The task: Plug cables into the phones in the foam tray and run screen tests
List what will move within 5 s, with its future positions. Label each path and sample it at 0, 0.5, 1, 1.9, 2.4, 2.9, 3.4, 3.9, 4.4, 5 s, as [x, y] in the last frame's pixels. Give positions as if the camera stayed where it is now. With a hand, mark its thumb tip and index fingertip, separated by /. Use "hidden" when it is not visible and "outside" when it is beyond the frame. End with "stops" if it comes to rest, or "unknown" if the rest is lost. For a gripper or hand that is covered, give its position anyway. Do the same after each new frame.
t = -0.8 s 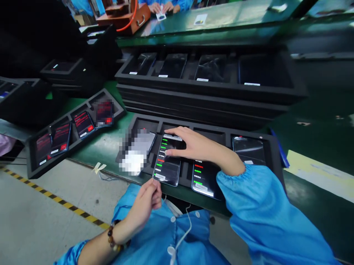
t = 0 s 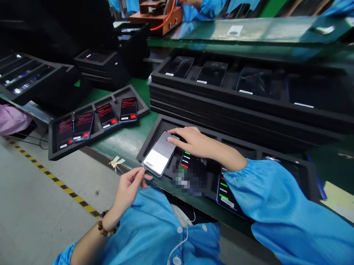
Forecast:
left hand: [147, 169]/[150, 171] [150, 165]/[153, 175] [149, 166]/[150, 176] [153, 135]/[155, 130] [163, 142]/[157, 122] stops
right hand: [167, 140]/[165, 133] [170, 135]/[165, 133] [174, 132]/[166, 131] [293, 139]/[269, 142] [335, 144]/[294, 149] outside/[348, 148] outside/[337, 138] outside/[321, 146] [348, 140]/[318, 147] [345, 140]/[317, 149]

